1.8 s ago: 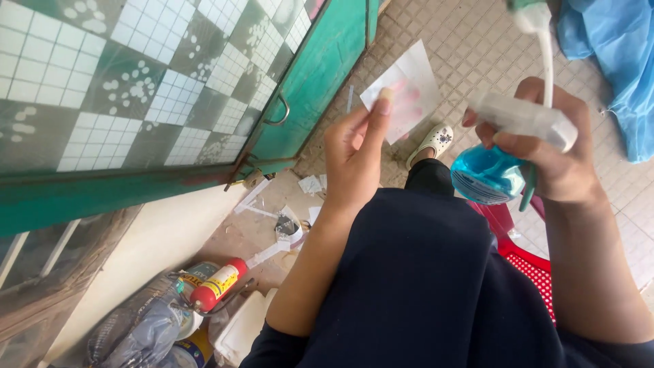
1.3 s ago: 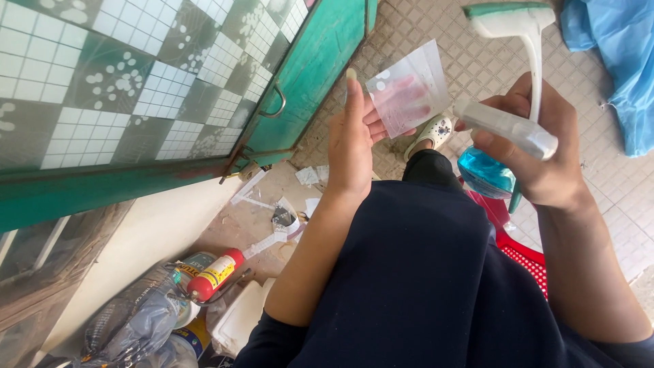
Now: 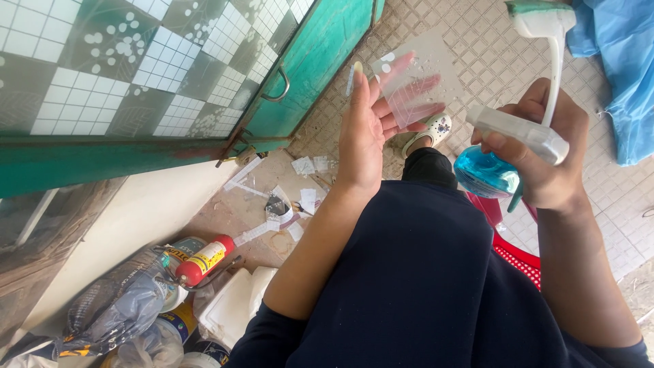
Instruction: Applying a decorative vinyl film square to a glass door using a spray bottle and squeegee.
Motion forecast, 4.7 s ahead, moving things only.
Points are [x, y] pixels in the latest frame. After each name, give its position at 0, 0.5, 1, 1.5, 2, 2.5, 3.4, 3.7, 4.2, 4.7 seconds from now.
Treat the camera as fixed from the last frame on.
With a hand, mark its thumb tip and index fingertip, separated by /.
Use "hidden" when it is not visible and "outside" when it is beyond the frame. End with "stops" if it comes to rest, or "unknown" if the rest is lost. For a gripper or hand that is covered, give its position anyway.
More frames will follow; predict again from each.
translucent patterned vinyl film square: [414, 80] [420, 82] [412, 87] [401, 96] [410, 92] [382, 106] [380, 97] [380, 94] [379, 91] [369, 86]
blue spray bottle with white trigger: [498, 156] [496, 159] [496, 157] [490, 164] [492, 165] [496, 167] [489, 155] [489, 159] [475, 166] [460, 172]
white and green squeegee: [556, 53] [555, 57] [562, 52] [555, 50] [568, 47] [568, 56] [556, 49] [553, 52] [528, 65] [519, 78]
left hand: [355, 76]/[413, 53] [361, 77]/[419, 59] [354, 84]/[410, 65] [348, 89]/[402, 72] [361, 86]/[414, 73] [376, 71]/[387, 105] [354, 55]/[441, 39] [355, 50]/[442, 35] [354, 49]/[436, 31] [339, 43]/[412, 25]
right hand: [486, 137]/[526, 128] [481, 135]/[523, 132] [484, 128]/[526, 131] [479, 120]/[524, 130] [489, 114]/[528, 128] [494, 136]/[530, 128] [478, 119]/[522, 122] [477, 123]/[516, 125] [458, 143]/[497, 135] [450, 153]/[488, 139]

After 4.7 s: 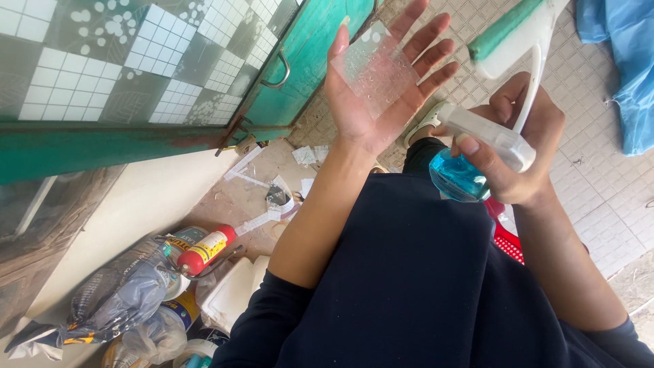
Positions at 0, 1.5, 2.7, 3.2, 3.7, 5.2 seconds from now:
translucent patterned vinyl film square: [375, 70] [379, 90] [380, 108] [382, 106] [369, 107] outside
blue spray bottle with white trigger: [470, 162] [511, 205] [480, 215] [477, 215] [479, 217] hidden
white and green squeegee: [539, 59] [562, 215] [512, 230] [511, 233] [516, 233] [437, 82]
left hand: [344, 23]/[423, 3] [373, 51]/[396, 66] [377, 69]/[389, 89] [378, 69]/[390, 88] [362, 73]/[386, 87] unknown
right hand: [460, 141]/[501, 126] [534, 201]/[530, 213] [478, 221]/[483, 231] [474, 227]/[481, 236] [484, 223]/[482, 232] [417, 95]/[418, 102]

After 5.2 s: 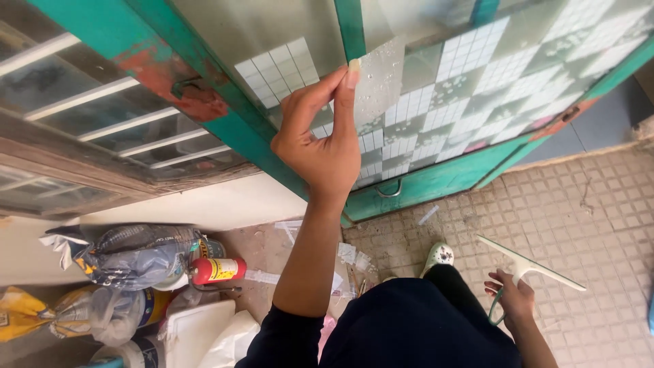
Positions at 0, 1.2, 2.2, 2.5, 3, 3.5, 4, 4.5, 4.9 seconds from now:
translucent patterned vinyl film square: [374, 82] [361, 30] [359, 53] [355, 53] [348, 55] [349, 58] [350, 59] stops
white and green squeegee: [519, 271] [501, 198] [491, 229] [480, 231] [485, 227] [477, 227] [478, 228] stops
left hand: [354, 81]/[343, 74] [422, 73]/[383, 36] [371, 119]/[370, 53] [362, 112]/[367, 52] [327, 91]/[363, 51] [329, 94]/[358, 56] [351, 98]/[362, 62] [349, 98]/[362, 63] [352, 102]/[364, 67]
right hand: [498, 269]/[495, 275] [487, 212]/[486, 225] [474, 238]/[470, 252] [464, 241]/[462, 255] [468, 237]/[466, 250] [462, 235]/[459, 248] [461, 237]/[458, 250] [464, 234]/[461, 248] [466, 236]/[463, 249]

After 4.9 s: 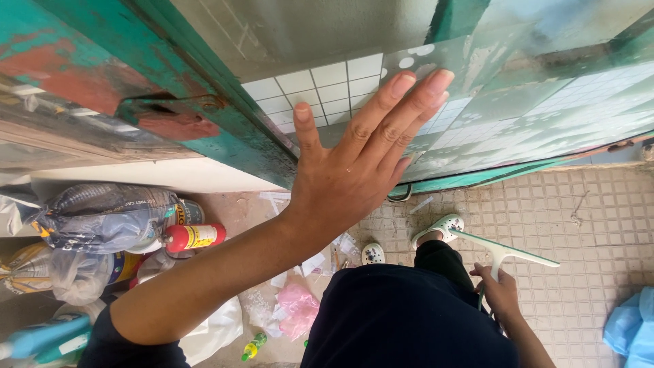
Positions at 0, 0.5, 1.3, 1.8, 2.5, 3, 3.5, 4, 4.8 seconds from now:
translucent patterned vinyl film square: [421, 72] [419, 70] [453, 59] [456, 58] [456, 61] [425, 60] stops
white and green squeegee: [498, 259] [498, 259] [499, 258] [499, 259] [496, 256] [506, 239] [541, 207] [539, 183] [513, 157]
left hand: [407, 127]/[450, 88] [413, 140]/[446, 94] [420, 95]/[443, 75] [422, 95]/[445, 78] [418, 102]/[443, 77] [299, 160]/[51, 160] [393, 196]/[389, 215] [430, 122]/[438, 155] [418, 111]/[431, 92]
right hand: [479, 264]/[470, 275] [480, 264]/[472, 276] [478, 262]/[473, 275] [478, 264]/[472, 276] [477, 260]/[469, 272] [496, 245]/[482, 262] [515, 228]/[493, 253] [519, 227]/[494, 255] [501, 204]/[485, 238]

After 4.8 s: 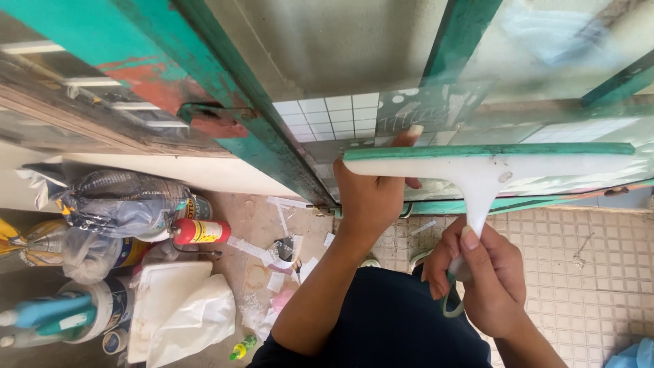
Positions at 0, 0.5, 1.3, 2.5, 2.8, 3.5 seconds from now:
white and green squeegee: [479, 194] [476, 245] [501, 262] [518, 229] [530, 275] [592, 294]
left hand: [408, 147]/[419, 133] [415, 143]/[419, 181] [409, 151]/[418, 191] [407, 147]/[411, 188] [411, 197]/[394, 208] [526, 134]/[520, 14]
right hand: [466, 231]/[453, 258] [464, 278]/[453, 307] [484, 299]/[470, 322] [490, 276]/[466, 291] [493, 316]/[472, 324] [545, 325]/[522, 336]

